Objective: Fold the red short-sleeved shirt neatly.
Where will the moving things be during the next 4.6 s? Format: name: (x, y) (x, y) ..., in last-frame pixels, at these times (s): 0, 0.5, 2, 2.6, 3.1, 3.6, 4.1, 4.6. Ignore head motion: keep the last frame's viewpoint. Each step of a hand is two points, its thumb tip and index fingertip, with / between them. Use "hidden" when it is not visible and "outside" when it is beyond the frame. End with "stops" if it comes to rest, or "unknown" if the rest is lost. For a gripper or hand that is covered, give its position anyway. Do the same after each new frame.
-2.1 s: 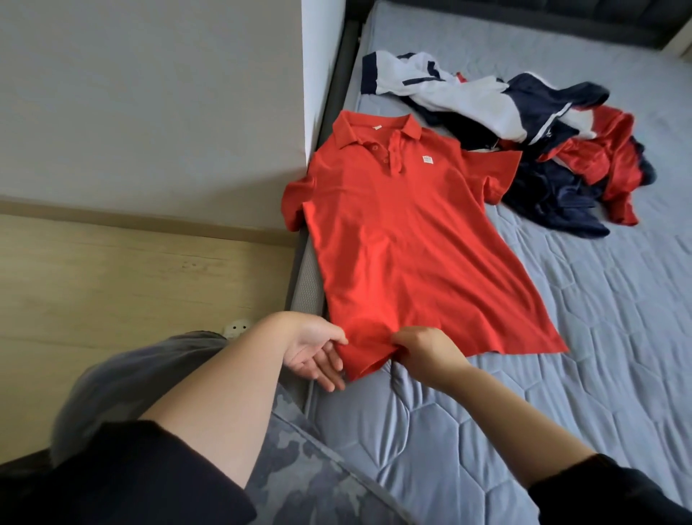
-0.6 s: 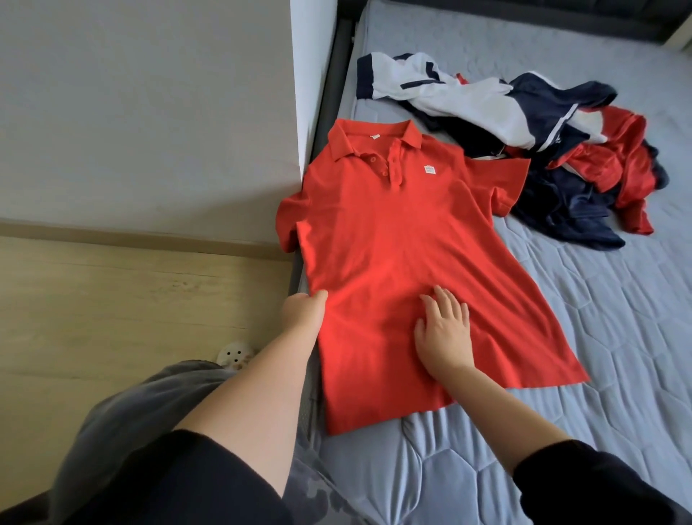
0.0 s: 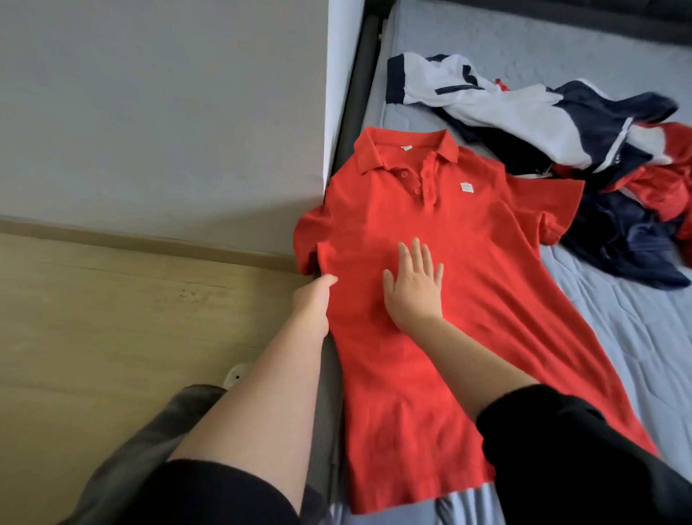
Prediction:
red short-sleeved polo shirt: (446, 303) (436, 286) (434, 286) (432, 288) (426, 286) (429, 288) (437, 298) (449, 305)
left hand: (340, 280)/(339, 283) (308, 243)/(317, 242) (332, 250)/(335, 245) (327, 229)/(339, 247) (346, 226)/(331, 207) (363, 245)/(342, 221) (424, 251)/(413, 223) (445, 272)/(433, 239)
right hand: (388, 270)/(404, 242) (385, 258)/(397, 233) (387, 204)/(394, 199) (405, 208)/(419, 199) (405, 199)/(398, 181) (375, 220)/(373, 196) (444, 239)/(451, 222) (550, 222)/(542, 237)

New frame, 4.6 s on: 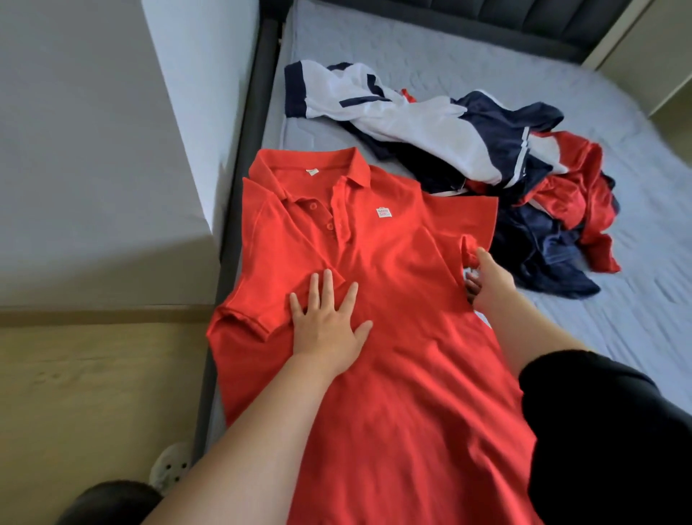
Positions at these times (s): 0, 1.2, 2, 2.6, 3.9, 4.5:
red short-sleeved polo shirt: (378, 352) (375, 350) (366, 346) (365, 347) (362, 354) (368, 363)
left hand: (369, 318)/(352, 277) (363, 321)/(349, 280) (373, 246)/(346, 228) (354, 272)/(360, 279) (386, 335)/(383, 295) (420, 439)/(419, 383)
right hand: (471, 245)/(466, 261) (431, 265)/(430, 260) (419, 298)/(426, 260) (438, 254)/(432, 238) (456, 301)/(467, 305) (537, 380)/(545, 385)

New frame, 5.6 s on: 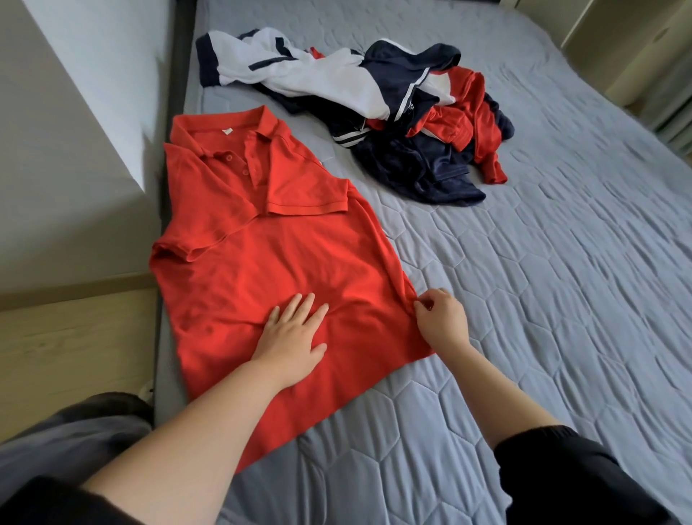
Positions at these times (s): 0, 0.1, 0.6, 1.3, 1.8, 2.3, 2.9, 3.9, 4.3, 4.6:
left hand: (326, 338)/(326, 296) (322, 339)/(321, 297) (315, 344)/(315, 304) (301, 319)/(300, 286) (228, 242)/(236, 215) (225, 219)/(214, 194) (225, 214)/(212, 188) (195, 194)/(198, 204) (216, 210)/(211, 210) (191, 209)/(185, 211)
right hand: (415, 304)/(415, 305) (432, 294)/(430, 299) (451, 288)/(455, 300) (342, 291)/(342, 261) (303, 228)/(304, 220) (238, 155)/(238, 135) (224, 132)/(217, 107) (278, 221)/(269, 207) (307, 182)/(312, 190) (318, 173)/(321, 192)

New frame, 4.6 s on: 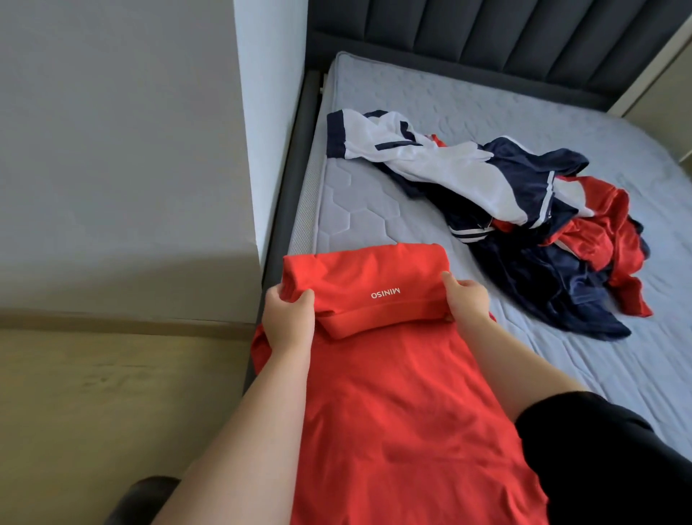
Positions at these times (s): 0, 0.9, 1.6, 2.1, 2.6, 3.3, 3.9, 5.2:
red short-sleeved polo shirt: (395, 390) (399, 377) (393, 380) (401, 378) (435, 435) (426, 481) (423, 474) (427, 480)
left hand: (309, 291)/(298, 288) (290, 276)/(295, 288) (342, 296)/(322, 270) (316, 280)/(304, 255) (319, 333)/(325, 326) (399, 490)/(359, 486) (300, 380)/(298, 386) (385, 426)/(368, 371)
right hand: (443, 272)/(444, 295) (440, 246)/(437, 270) (398, 272)/(413, 252) (411, 269)/(400, 253) (485, 304)/(477, 294) (523, 451)/(505, 421) (491, 327)/(494, 342) (433, 388)/(426, 350)

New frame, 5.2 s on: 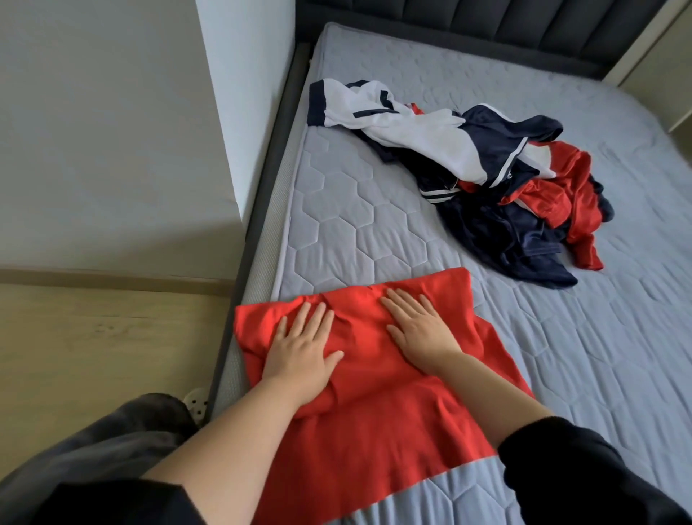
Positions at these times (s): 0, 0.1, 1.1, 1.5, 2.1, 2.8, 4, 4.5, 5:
red short-sleeved polo shirt: (378, 395) (379, 394) (378, 393) (371, 391) (368, 388) (365, 375) (395, 353) (379, 364) (385, 358)
left hand: (341, 348)/(330, 306) (333, 346)/(318, 304) (294, 323)/(282, 311) (342, 296)/(341, 265) (324, 308)/(314, 291) (269, 283)/(270, 285) (303, 390)/(314, 384) (287, 323)/(271, 312) (247, 335)/(233, 343)
right hand: (387, 321)/(383, 291) (418, 311)/(423, 285) (432, 314)/(422, 294) (405, 289)/(392, 262) (440, 276)/(431, 278) (438, 266)/(437, 270) (494, 356)/(488, 345) (470, 296)/(479, 285) (512, 290)/(517, 298)

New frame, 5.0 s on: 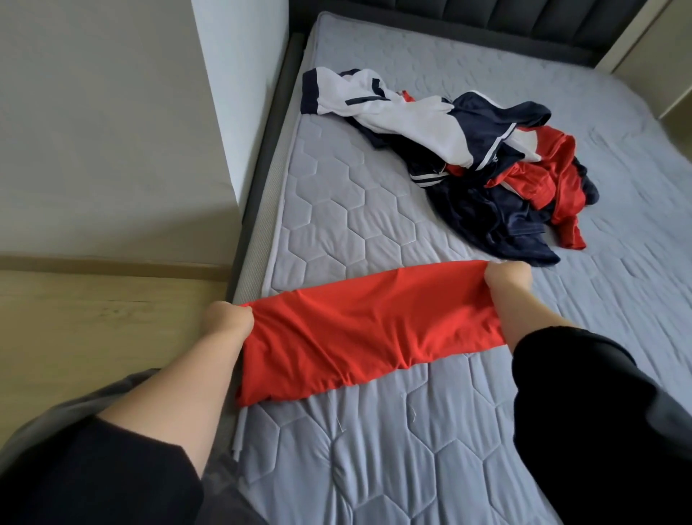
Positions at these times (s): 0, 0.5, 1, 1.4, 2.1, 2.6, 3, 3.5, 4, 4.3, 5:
red short-sleeved polo shirt: (373, 327) (370, 329) (370, 330) (371, 318) (359, 337) (353, 333) (350, 321) (347, 323) (350, 315) (356, 320) (352, 324)
left hand: (244, 310)/(231, 318) (297, 282)/(300, 261) (313, 327)/(292, 282) (290, 295)/(276, 288) (258, 333)/(262, 324) (247, 288)/(229, 288) (206, 272)/(202, 287) (213, 273)/(206, 285) (210, 269)/(207, 283) (252, 258)/(256, 231) (321, 312)/(325, 279)
right hand: (495, 266)/(501, 274) (446, 252)/(449, 233) (425, 302)/(412, 259) (430, 282)/(426, 272) (413, 393)/(406, 364) (461, 309)/(464, 313) (491, 295)/(488, 302) (479, 298)/(479, 308) (483, 287)/(483, 297) (472, 292)/(477, 303) (409, 305)/(416, 284)

